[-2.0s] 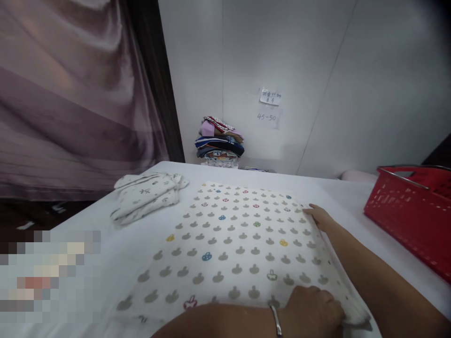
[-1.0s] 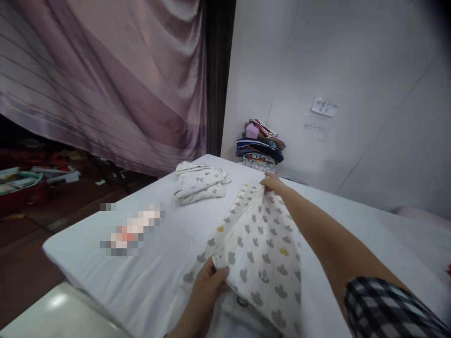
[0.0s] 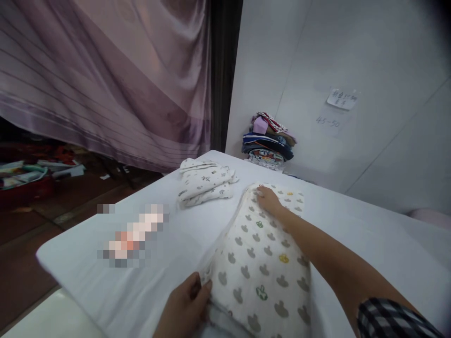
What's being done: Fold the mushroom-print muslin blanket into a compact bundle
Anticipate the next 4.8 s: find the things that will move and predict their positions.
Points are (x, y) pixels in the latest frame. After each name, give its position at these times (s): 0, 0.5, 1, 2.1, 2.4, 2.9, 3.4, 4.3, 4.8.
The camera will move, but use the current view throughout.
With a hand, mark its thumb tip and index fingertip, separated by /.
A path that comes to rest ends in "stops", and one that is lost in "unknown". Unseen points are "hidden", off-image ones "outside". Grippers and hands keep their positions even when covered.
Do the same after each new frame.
mushroom-print muslin blanket: (259, 255) (258, 252) (266, 254) (357, 307) (345, 286) (341, 279) (327, 282) (314, 276) (330, 283)
left hand: (215, 281)/(205, 297) (203, 284)/(197, 293) (213, 263)/(207, 269) (318, 297)/(305, 303) (275, 210)/(265, 212) (269, 209)/(264, 204) (293, 218)/(281, 203) unknown
right hand: (258, 196)/(256, 188) (261, 195)/(262, 188) (302, 233)/(314, 227) outside/(374, 305) outside/(352, 319) outside/(351, 317) (352, 277)/(350, 255) (301, 212)/(301, 204) (390, 323)/(378, 289)

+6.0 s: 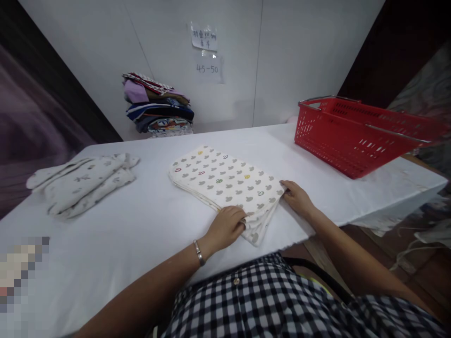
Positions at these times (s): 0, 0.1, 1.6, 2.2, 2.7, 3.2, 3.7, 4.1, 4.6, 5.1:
left hand: (241, 226)/(250, 218) (241, 226)/(251, 217) (268, 240)/(264, 230) (211, 180)/(210, 176) (191, 171)/(183, 166) (189, 171)/(179, 166) stops

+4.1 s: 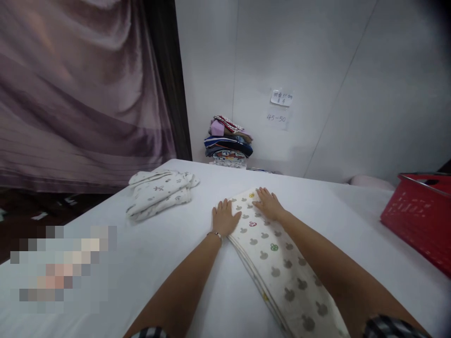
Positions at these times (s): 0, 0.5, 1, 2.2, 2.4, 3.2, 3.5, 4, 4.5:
mushroom-print muslin blanket: (276, 253) (267, 250) (279, 257) (285, 256) (287, 254) (281, 246) stops
left hand: (240, 212)/(231, 201) (239, 212)/(230, 202) (240, 212)/(231, 201) (268, 256)/(264, 235) (267, 254)/(264, 234) outside outside outside outside
right hand: (254, 202)/(258, 191) (251, 200)/(254, 193) (264, 212)/(266, 203) (308, 289)/(301, 260) (322, 303)/(316, 271) (387, 304)/(379, 279) (385, 294)/(372, 275) (382, 304)/(372, 278) (384, 298)/(371, 279)

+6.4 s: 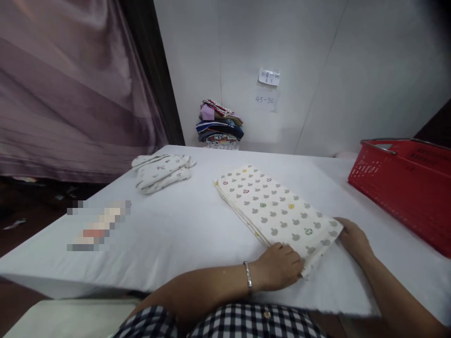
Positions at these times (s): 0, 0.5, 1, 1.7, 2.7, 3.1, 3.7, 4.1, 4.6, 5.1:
mushroom-print muslin blanket: (275, 208) (274, 212) (273, 211) (266, 213) (264, 213) (273, 203) (270, 205) (269, 205) stops
left hand: (300, 277)/(295, 268) (267, 215)/(264, 206) (240, 189)/(234, 182) (235, 187)/(229, 180) (236, 188)/(230, 180) (237, 187)/(232, 180) (242, 212)/(244, 209) (245, 214)/(246, 216) (250, 219)/(252, 219) (249, 214)/(250, 217)
right hand: (339, 228)/(332, 219) (295, 221)/(293, 206) (283, 230)/(281, 213) (274, 196)/(277, 186) (248, 177)/(251, 171) (258, 229)/(255, 214) (269, 235)/(264, 235) (273, 229)/(270, 225) (267, 236)/(263, 234) (267, 234)/(263, 233)

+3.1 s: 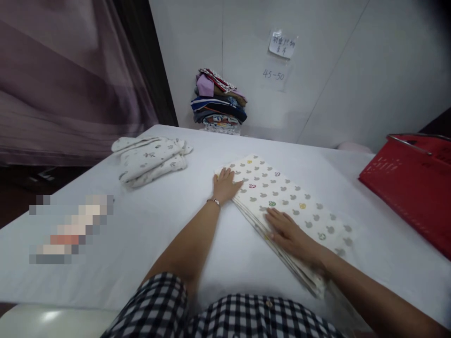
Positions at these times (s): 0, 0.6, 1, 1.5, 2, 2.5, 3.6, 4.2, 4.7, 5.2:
left hand: (242, 182)/(236, 173) (251, 214)/(252, 210) (255, 217)/(255, 219) (259, 222)/(262, 222) (259, 217)/(259, 220) (261, 230)/(264, 223) (262, 227)/(263, 223) (261, 230)/(265, 220) (263, 227)/(263, 223) (265, 228)/(263, 233)
right hand: (270, 236)/(264, 216) (282, 243)/(275, 241) (287, 237)/(283, 231) (280, 244)/(274, 240) (279, 242)/(274, 238) (281, 242)/(274, 239) stops

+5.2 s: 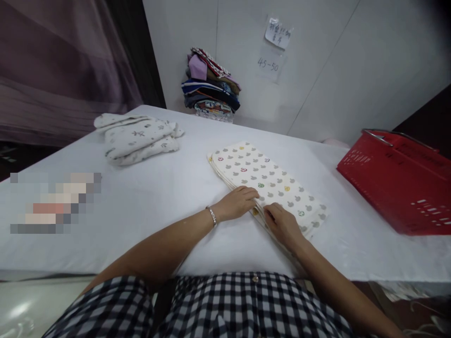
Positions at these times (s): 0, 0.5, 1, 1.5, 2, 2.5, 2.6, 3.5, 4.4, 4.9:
left hand: (253, 204)/(251, 209) (254, 205)/(254, 208) (238, 191)/(246, 190) (229, 182)/(232, 182) (229, 181)/(234, 180) (236, 187)/(243, 180) (243, 194)/(252, 189) (257, 209)/(258, 209) (257, 210)/(259, 210) (256, 214)/(256, 213)
right hand: (266, 212)/(263, 213) (262, 219)/(262, 216) (265, 217)/(260, 217) (264, 219)/(260, 218) (295, 252)/(280, 227) (304, 241)/(296, 234) (304, 242)/(296, 235) (303, 253)/(298, 236) (301, 254)/(290, 246) (291, 263)/(284, 247)

